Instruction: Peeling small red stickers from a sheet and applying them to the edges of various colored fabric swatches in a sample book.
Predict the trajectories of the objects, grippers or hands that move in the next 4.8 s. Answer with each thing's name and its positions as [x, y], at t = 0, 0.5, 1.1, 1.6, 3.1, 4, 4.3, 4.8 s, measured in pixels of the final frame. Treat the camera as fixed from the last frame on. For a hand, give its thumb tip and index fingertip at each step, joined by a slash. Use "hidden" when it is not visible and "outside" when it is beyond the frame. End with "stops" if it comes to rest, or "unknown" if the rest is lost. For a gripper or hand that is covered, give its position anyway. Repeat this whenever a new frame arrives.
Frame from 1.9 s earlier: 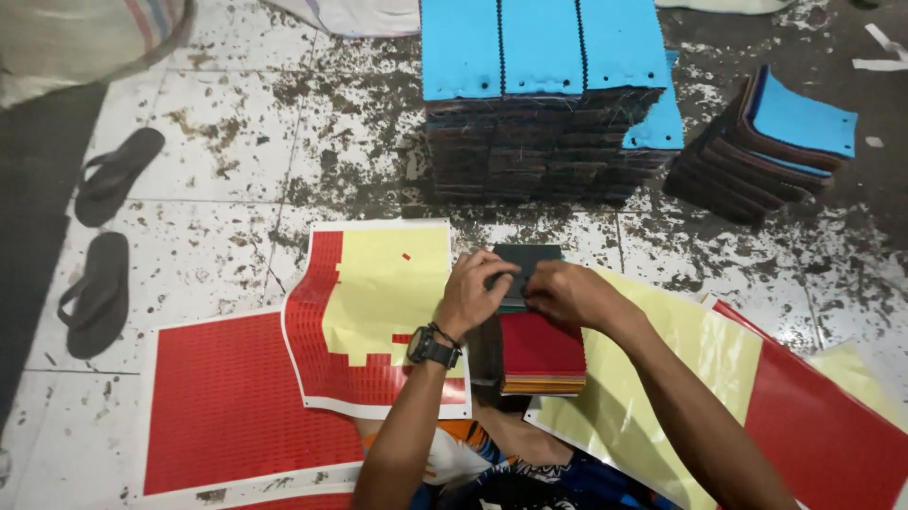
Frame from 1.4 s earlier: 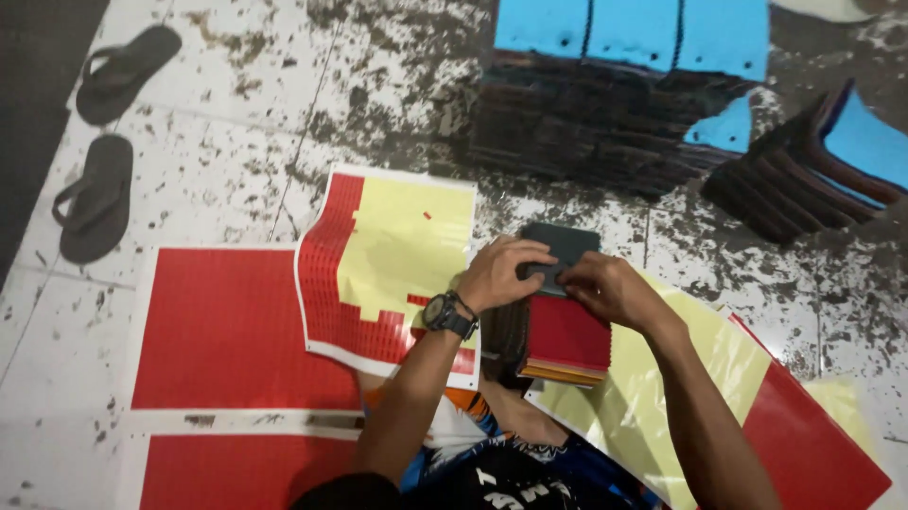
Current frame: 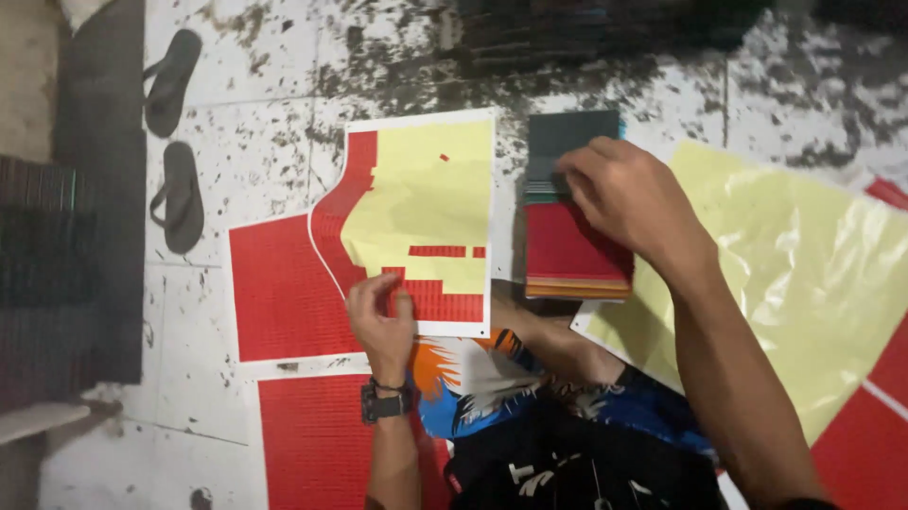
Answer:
partly peeled red and yellow sticker sheet: [411, 227] [401, 225] [391, 232] [391, 229] [391, 247] [389, 249] [393, 247] [380, 249]
left hand: [404, 294]/[396, 275] [424, 302]/[413, 276] [431, 306]/[413, 289] [436, 308]/[418, 280] [440, 309]/[400, 281] [429, 308]/[395, 284] [445, 317]/[416, 280] [437, 315]/[388, 281]
right hand: [569, 185]/[557, 172] [436, 293]/[441, 271] [437, 300]/[435, 286] [443, 290]/[449, 270] [459, 317]/[444, 292] [447, 310]/[450, 287] [452, 305]/[451, 288] [449, 329]/[442, 304]

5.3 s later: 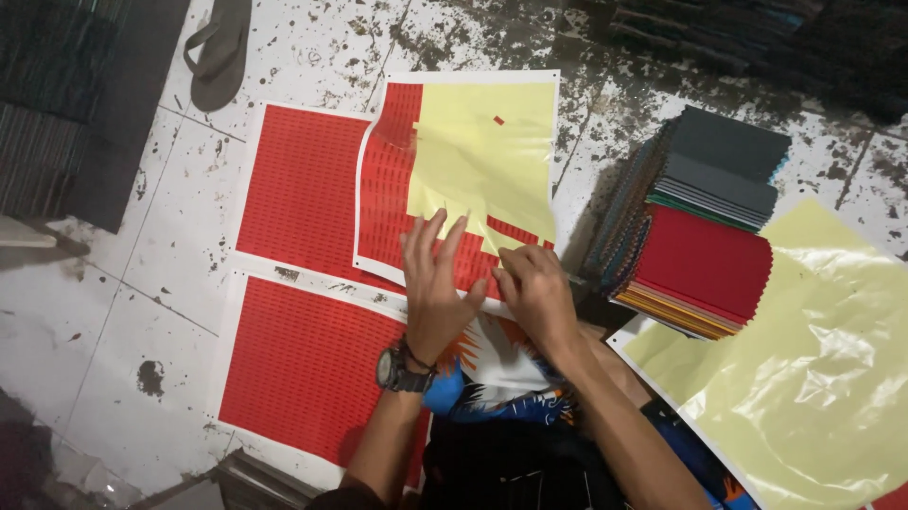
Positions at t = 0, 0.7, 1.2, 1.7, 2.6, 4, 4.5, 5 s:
small red sticker: hidden hidden hidden hidden hidden hidden [442, 210] [652, 184]
small red sticker: hidden hidden hidden hidden hidden hidden [422, 190] [653, 140]
small red sticker: hidden hidden hidden hidden hidden hidden [410, 302] [587, 274]
left hand: [488, 274]/[463, 220] [503, 286]/[456, 230] [465, 264]/[430, 218] [488, 266]/[456, 213] [430, 251]/[396, 221] [478, 261]/[438, 212] [367, 246]/[369, 201] [592, 185]/[637, 182]
right hand: [493, 271]/[499, 255] [499, 296]/[501, 269] [487, 270]/[498, 247] [496, 275]/[504, 248] [466, 314]/[475, 295] [494, 258]/[499, 259] [478, 293]/[486, 294] [642, 259]/[669, 224]

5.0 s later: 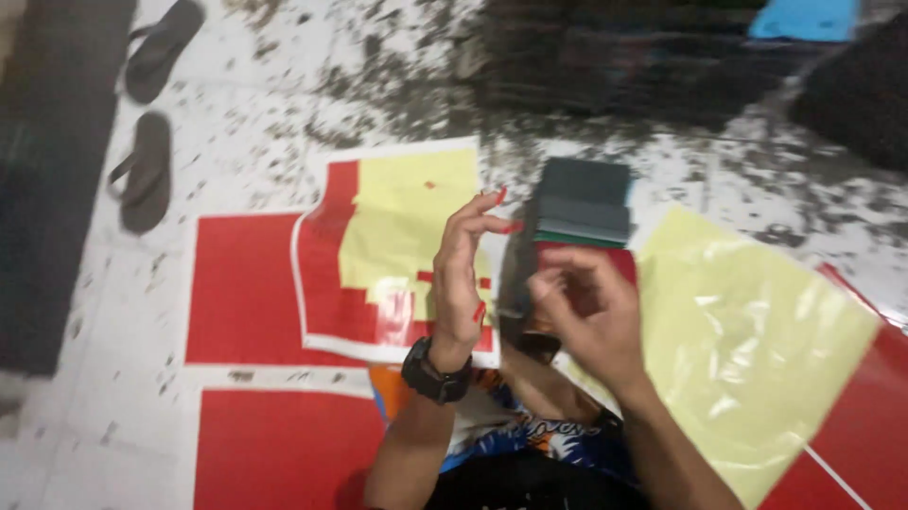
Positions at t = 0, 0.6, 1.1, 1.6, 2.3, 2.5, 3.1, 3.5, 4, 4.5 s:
small red sticker: [514, 227] [581, 212] [556, 175] [556, 178] [555, 174] [555, 174] hidden hidden hidden hidden
small red sticker: [501, 194] hidden hidden hidden hidden hidden [527, 165] [548, 178] stops
left hand: [461, 239]/[503, 227] [552, 177]/[576, 199] [535, 182]/[537, 178] [531, 193]/[549, 183] [509, 184]/[530, 146] [507, 183]/[528, 148] [508, 191]/[529, 154] [521, 192]/[547, 153] [525, 188]/[540, 171] [527, 196]/[541, 181]
right hand: [532, 286]/[546, 252] [597, 218]/[590, 212] [572, 179]/[565, 182] [561, 184]/[562, 185] [585, 177]/[588, 181] [582, 183]/[584, 176] [577, 192]/[581, 191] [564, 193]/[563, 184] [566, 185]/[560, 187] [559, 181]/[558, 188]

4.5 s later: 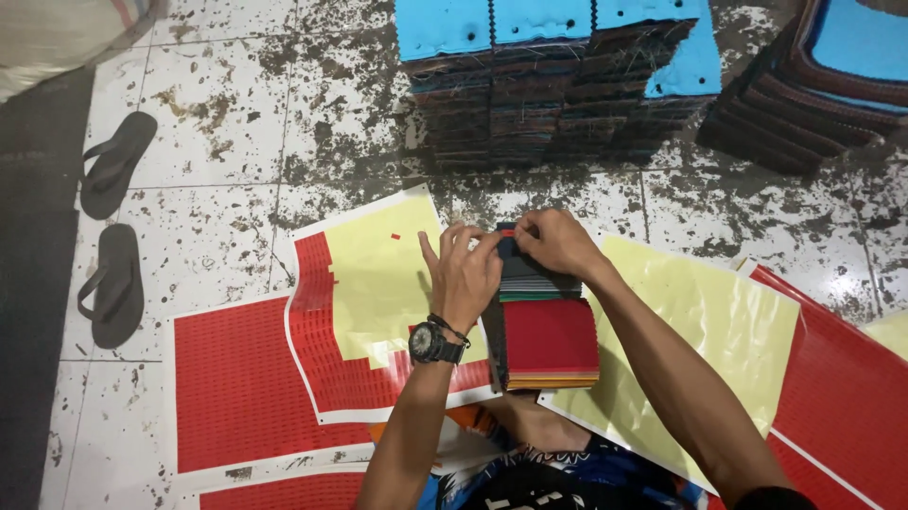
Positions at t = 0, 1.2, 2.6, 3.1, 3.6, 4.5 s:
small red sticker: hidden [507, 252] [507, 234] [510, 233] hidden hidden
left hand: [490, 255]/[500, 239] [481, 252]/[485, 206] [494, 257]/[505, 239] [482, 247]/[492, 222] [484, 237]/[490, 207] [494, 246]/[499, 237]
right hand: [516, 235]/[517, 240] [524, 252]/[516, 241] [527, 236]/[524, 216] [527, 227]/[537, 231] [528, 254]/[523, 246] [525, 245]/[523, 245]

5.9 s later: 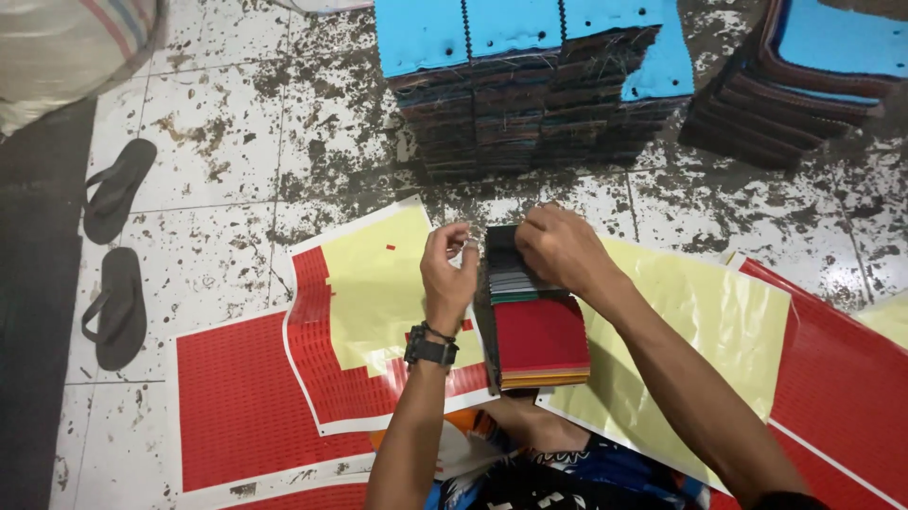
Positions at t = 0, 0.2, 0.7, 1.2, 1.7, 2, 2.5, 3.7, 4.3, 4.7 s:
small red sticker: hidden hidden hidden [497, 264] [501, 237] [501, 237] [501, 238] hidden hidden hidden
small red sticker: hidden hidden hidden hidden hidden hidden hidden [494, 260] [498, 238] [496, 238]
left hand: [470, 245]/[470, 225] [482, 221]/[484, 207] [475, 213]/[473, 206] [482, 218]/[480, 210] [494, 257]/[492, 256] [489, 258]/[497, 245] [491, 258]/[496, 240] [474, 207]/[476, 195] [490, 255]/[488, 256] [484, 258]/[493, 247]
right hand: [522, 251]/[524, 244] [511, 279]/[506, 264] [510, 268]/[506, 268] [506, 267]/[503, 266] [510, 242]/[511, 242] [507, 242]/[511, 240] [527, 238]/[524, 231] [501, 264]/[499, 263] [509, 242]/[512, 243] [512, 241]/[512, 240]

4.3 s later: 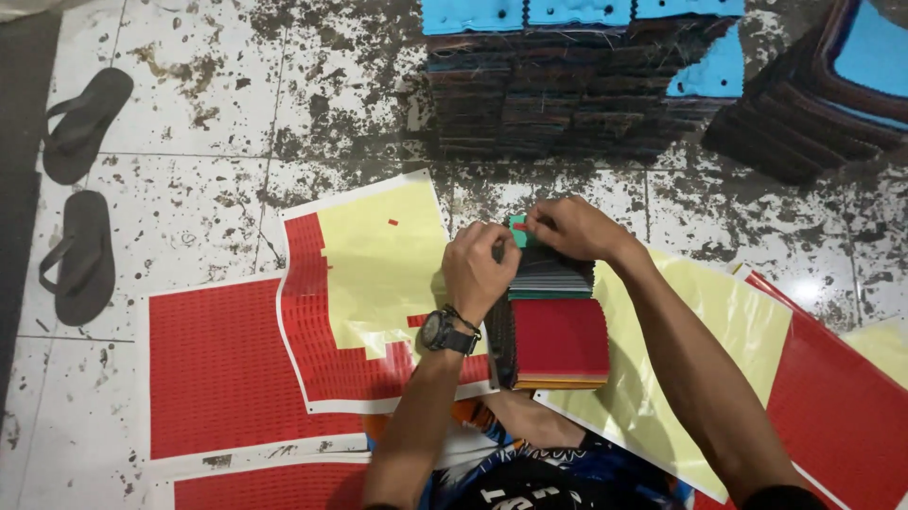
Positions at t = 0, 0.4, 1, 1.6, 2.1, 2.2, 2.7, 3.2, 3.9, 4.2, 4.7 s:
left hand: [511, 243]/[508, 243] [506, 246]/[516, 235] [503, 246]/[516, 233] [504, 247]/[513, 229] [511, 239]/[512, 220] [514, 236]/[513, 222] [510, 230]/[514, 225] stops
right hand: [531, 230]/[533, 232] [534, 230]/[532, 228] [526, 216]/[524, 211] [522, 224]/[522, 221] [521, 217]/[526, 221] [523, 218]/[527, 220] [526, 223]/[526, 225] [527, 223]/[529, 205] [549, 285]/[535, 230] [554, 296]/[532, 227] [558, 286]/[516, 208]

